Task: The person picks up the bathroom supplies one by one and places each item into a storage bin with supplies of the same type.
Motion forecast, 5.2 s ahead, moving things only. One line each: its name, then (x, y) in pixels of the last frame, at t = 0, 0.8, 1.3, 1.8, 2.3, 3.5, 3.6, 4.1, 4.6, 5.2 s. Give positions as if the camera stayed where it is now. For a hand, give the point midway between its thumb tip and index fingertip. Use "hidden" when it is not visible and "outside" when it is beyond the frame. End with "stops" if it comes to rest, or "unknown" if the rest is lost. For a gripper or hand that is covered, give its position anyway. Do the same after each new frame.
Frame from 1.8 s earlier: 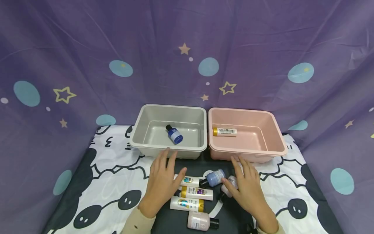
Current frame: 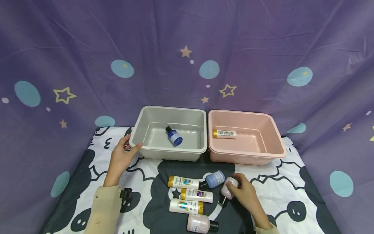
small pale pink bottle with black cap: (228, 190) (227, 171) (213, 125) (187, 111) (184, 115) (186, 133) stops
right hand: (226, 179) (226, 160) (212, 116) (186, 103) (181, 108) (219, 144) (222, 150) (219, 168) (214, 174) (214, 175)

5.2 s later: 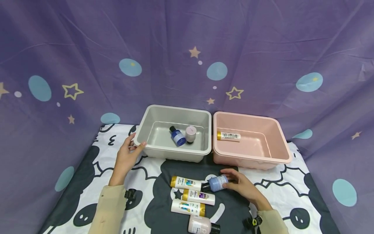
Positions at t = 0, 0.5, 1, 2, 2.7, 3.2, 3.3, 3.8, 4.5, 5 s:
light blue bottle with black cap: (217, 184) (217, 184) (220, 181) (213, 138) (190, 109) (183, 108) (182, 111) (182, 141) stops
right hand: (217, 177) (218, 178) (223, 176) (218, 134) (194, 104) (185, 103) (184, 105) (186, 108) (197, 111) (213, 145)

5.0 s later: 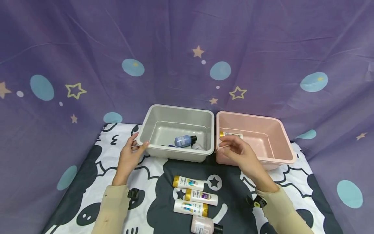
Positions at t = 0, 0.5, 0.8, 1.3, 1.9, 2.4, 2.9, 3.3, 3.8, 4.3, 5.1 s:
larger pink bottle with black cap: (205, 226) (205, 226) (205, 226) (205, 226) (204, 224) (204, 222) (206, 195) (210, 168) (206, 131) (191, 110) (187, 121)
right hand: (216, 145) (220, 185) (217, 206) (213, 218) (211, 214) (209, 206) (215, 185) (220, 160) (218, 123) (199, 104) (192, 108)

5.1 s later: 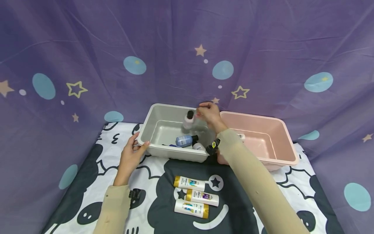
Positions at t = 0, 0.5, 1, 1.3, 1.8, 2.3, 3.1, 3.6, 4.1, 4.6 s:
larger pink bottle with black cap: (189, 120) (175, 129) stops
left hand: (139, 136) (140, 136) (140, 136) (139, 136) (140, 136) (140, 149) (175, 175) (178, 178) (177, 178) (179, 182)
right hand: (193, 107) (199, 104) (207, 111) (212, 120) (222, 137) (239, 147) (273, 152) (291, 155) stops

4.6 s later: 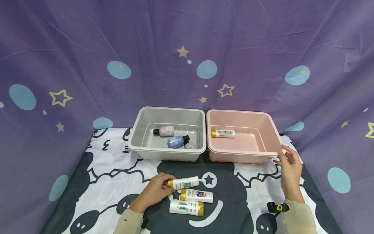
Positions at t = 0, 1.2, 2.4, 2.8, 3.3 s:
white gold-capped bottle with teal label: (183, 183) (201, 167) (250, 120) (249, 122) (233, 136)
left hand: (172, 184) (184, 161) (237, 113) (239, 115) (234, 118)

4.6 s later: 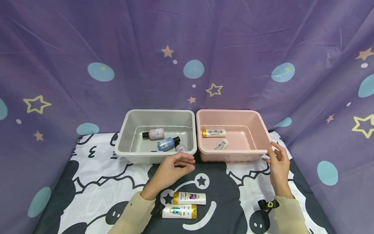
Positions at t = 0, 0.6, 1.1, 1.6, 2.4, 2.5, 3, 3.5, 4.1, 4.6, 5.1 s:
white gold-capped bottle with purple label: (189, 198) (189, 198) (189, 199) (190, 201) (195, 196) (196, 194) (206, 171) (224, 134) (238, 117) (223, 127) (206, 142)
left hand: (190, 163) (180, 187) (179, 194) (178, 198) (183, 188) (184, 186) (191, 164) (208, 128) (227, 111) (220, 118) (223, 114)

